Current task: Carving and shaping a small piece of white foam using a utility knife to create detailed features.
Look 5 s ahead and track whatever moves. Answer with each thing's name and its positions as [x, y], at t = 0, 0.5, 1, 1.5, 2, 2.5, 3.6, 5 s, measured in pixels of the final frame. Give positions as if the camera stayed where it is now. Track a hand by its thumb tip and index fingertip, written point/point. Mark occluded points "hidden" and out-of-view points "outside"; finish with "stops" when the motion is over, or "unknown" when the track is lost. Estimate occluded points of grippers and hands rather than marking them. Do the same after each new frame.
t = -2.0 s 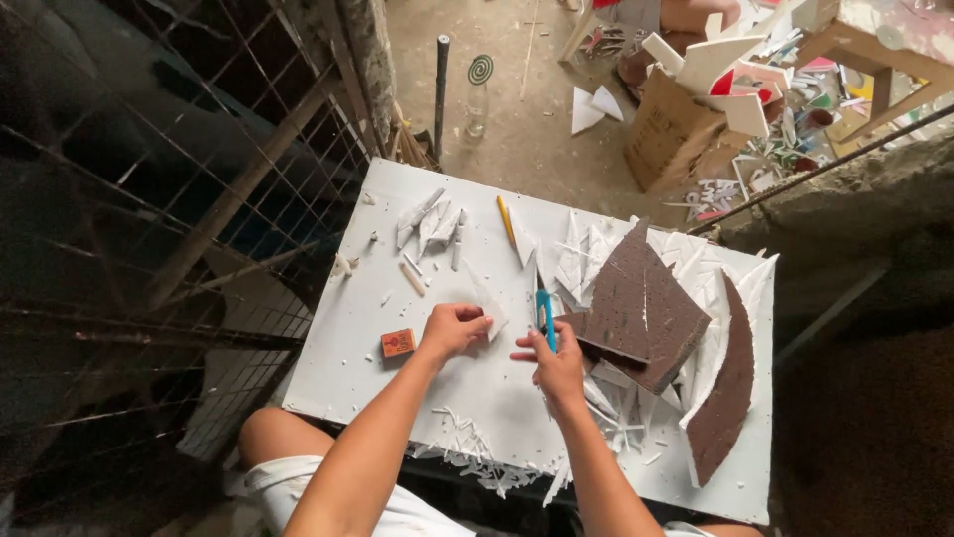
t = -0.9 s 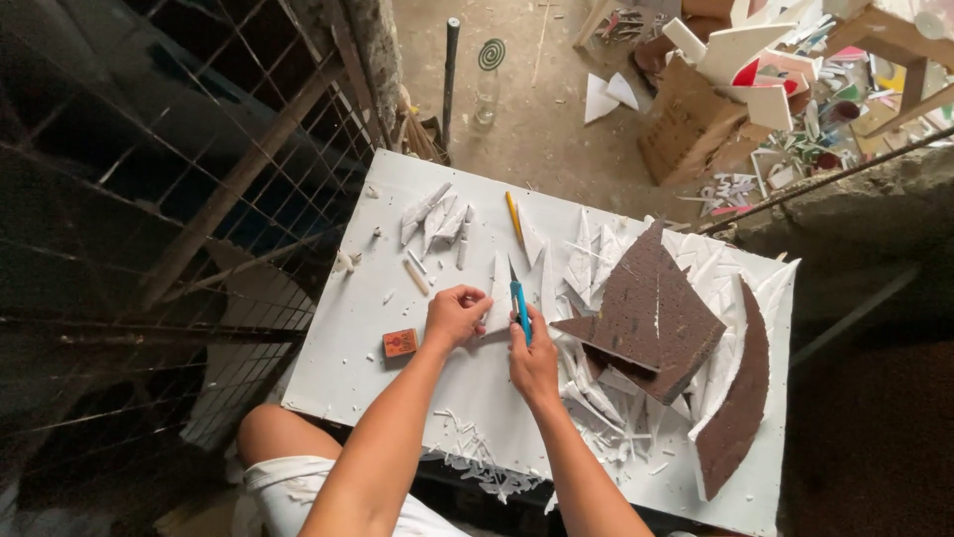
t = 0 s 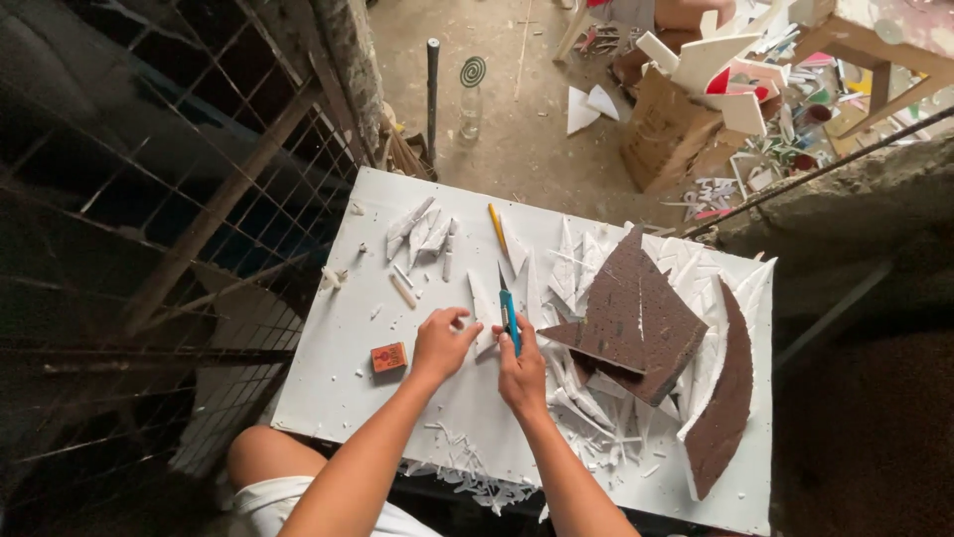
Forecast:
blue utility knife: [508, 313] [518, 314] [488, 312] [481, 308] [480, 306] [480, 309] [483, 346] [495, 328]
right hand: [504, 337]/[509, 314] [512, 335]/[519, 314] [492, 345]/[494, 307] [488, 341]/[486, 304] [487, 339]/[487, 302] [485, 343]/[490, 306] [481, 383]/[491, 343] [498, 360]/[503, 325]

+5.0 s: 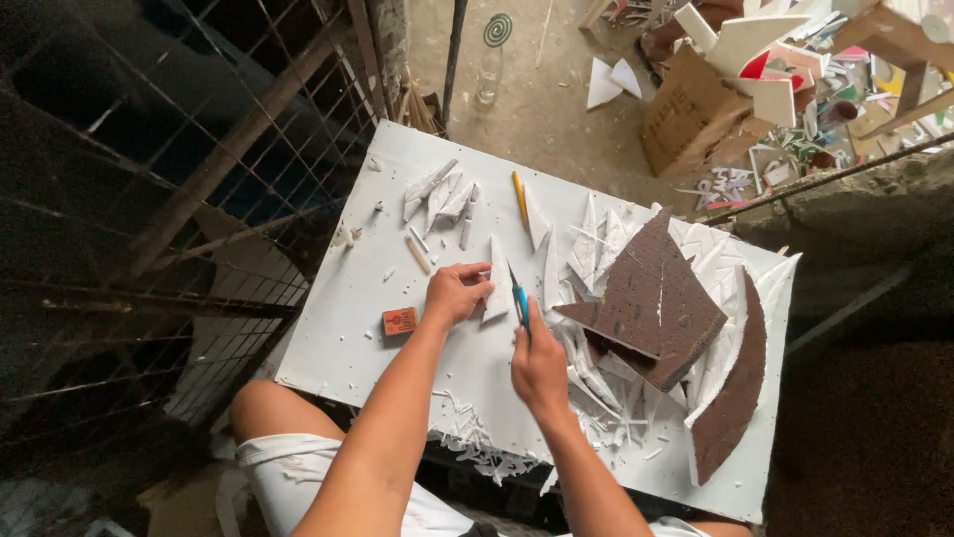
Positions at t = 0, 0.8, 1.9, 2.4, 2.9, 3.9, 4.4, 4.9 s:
blue utility knife: [519, 301] [508, 277] [506, 321] [504, 340] [526, 360] [515, 277] stops
right hand: [519, 333]/[527, 299] [514, 306]/[516, 278] [504, 351]/[514, 321] [498, 379]/[513, 343] [521, 388]/[533, 347] [516, 300]/[518, 273] stops

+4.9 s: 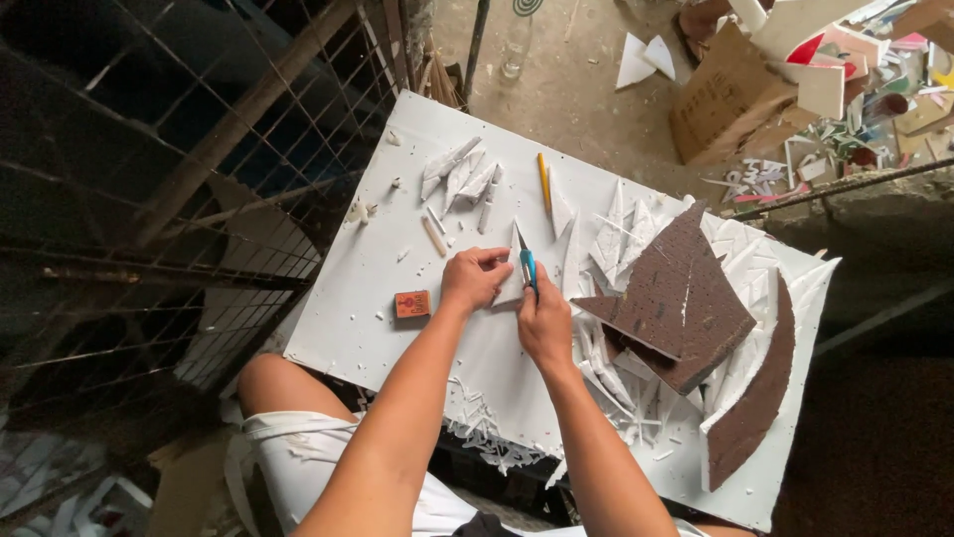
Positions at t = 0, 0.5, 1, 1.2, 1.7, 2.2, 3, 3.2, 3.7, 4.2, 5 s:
blue utility knife: [528, 267] [528, 266] [529, 267] [527, 268] [527, 277] [528, 283] [528, 299] [528, 300] [527, 311] [524, 322] [515, 350]
right hand: [528, 291]/[532, 263] [527, 289]/[532, 262] [528, 292]/[532, 264] [528, 293]/[533, 266] [528, 301]/[533, 274] [528, 309]/[533, 281] [526, 326]/[531, 297] [527, 327]/[533, 298] [524, 337]/[531, 308] [520, 348]/[528, 320] [511, 379]/[519, 345]

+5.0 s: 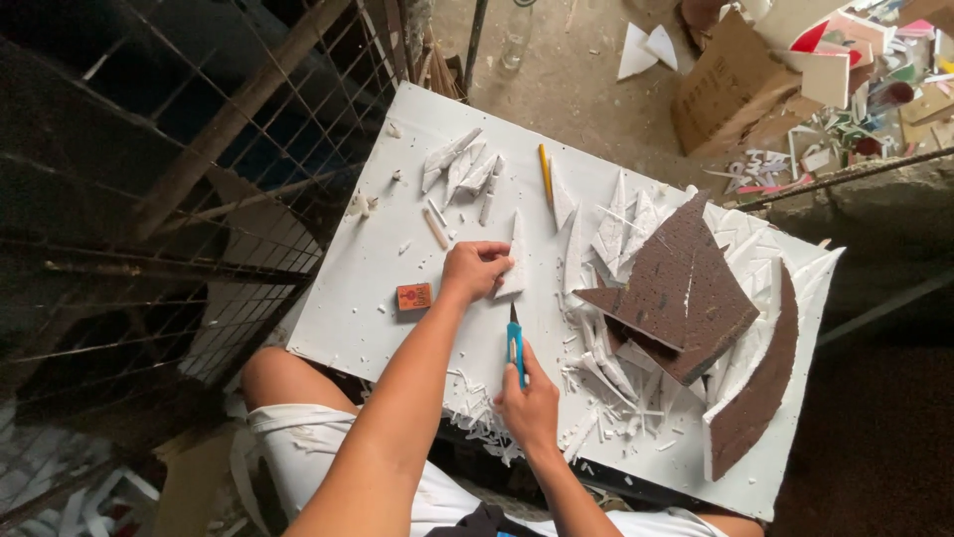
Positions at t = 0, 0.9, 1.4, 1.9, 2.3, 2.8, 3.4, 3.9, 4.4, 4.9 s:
blue utility knife: [514, 343] [534, 259] [532, 260] [531, 275] [533, 282] [534, 300] [529, 318] [537, 345] [522, 275] [520, 269]
right hand: [510, 372]/[518, 338] [537, 282]/[539, 257] [536, 283]/[539, 258] [534, 299]/[536, 274] [537, 307]/[538, 282] [536, 324]/[539, 302] [532, 342]/[536, 318] [547, 368]/[541, 341] [518, 300]/[524, 272] [517, 291]/[523, 267]

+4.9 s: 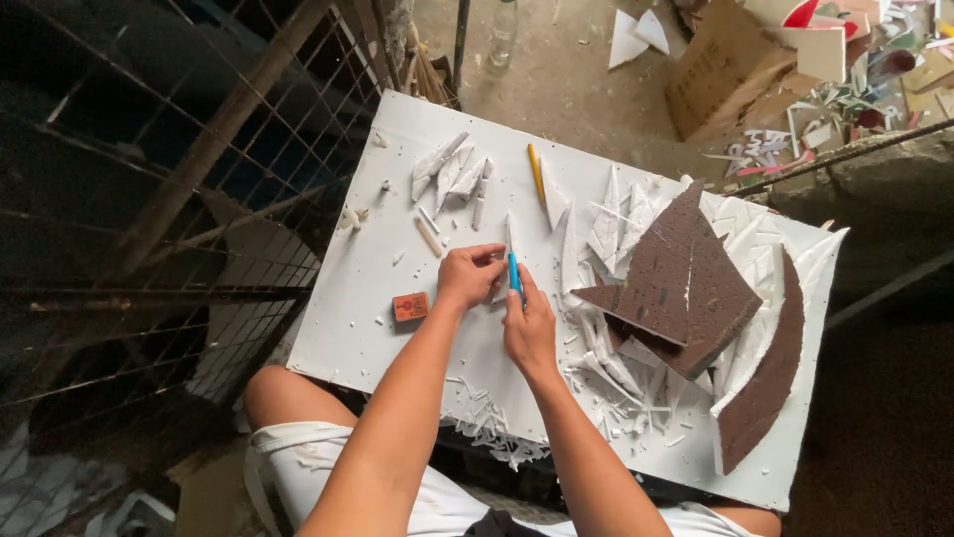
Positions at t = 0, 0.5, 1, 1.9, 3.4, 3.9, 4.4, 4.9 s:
blue utility knife: [513, 272] [515, 279] [512, 292] [505, 336] [526, 268] [529, 290] [529, 304] [539, 307]
right hand: [511, 294]/[516, 268] [514, 300]/[518, 278] [513, 314]/[519, 292] [503, 356]/[511, 333] [530, 283]/[533, 265] [531, 309]/[535, 289] [529, 320]/[534, 301] [540, 320]/[542, 303]

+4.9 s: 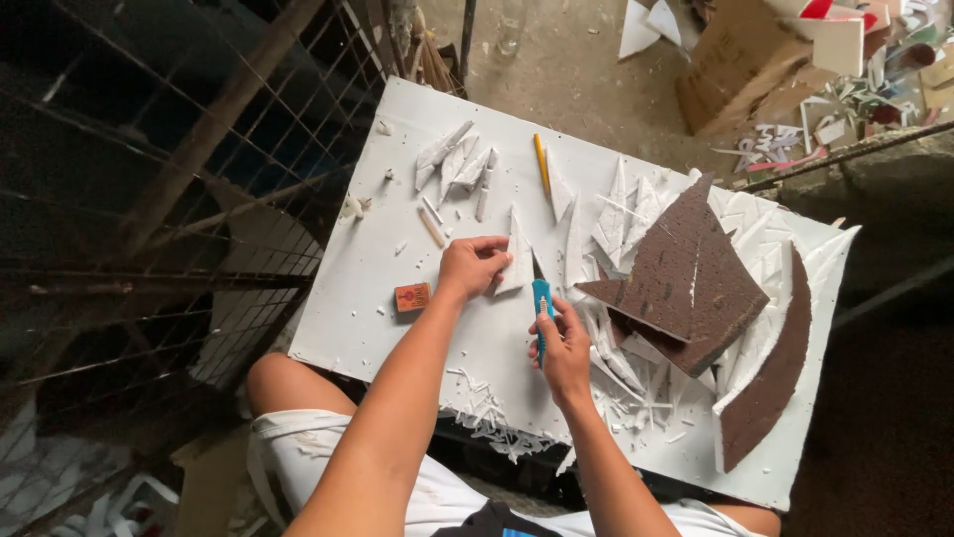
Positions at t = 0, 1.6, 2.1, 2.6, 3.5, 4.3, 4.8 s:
blue utility knife: [543, 301] hidden hidden hidden [545, 272] [526, 276] [524, 274]
left hand: [504, 261]/[504, 244] [517, 235]/[519, 216] [514, 221]/[514, 224] [507, 310]/[500, 296] [520, 289]/[513, 254] [513, 281]/[512, 241] [513, 279]/[513, 240]
right hand: [544, 314]/[545, 298] [890, 522]/[867, 517] unknown

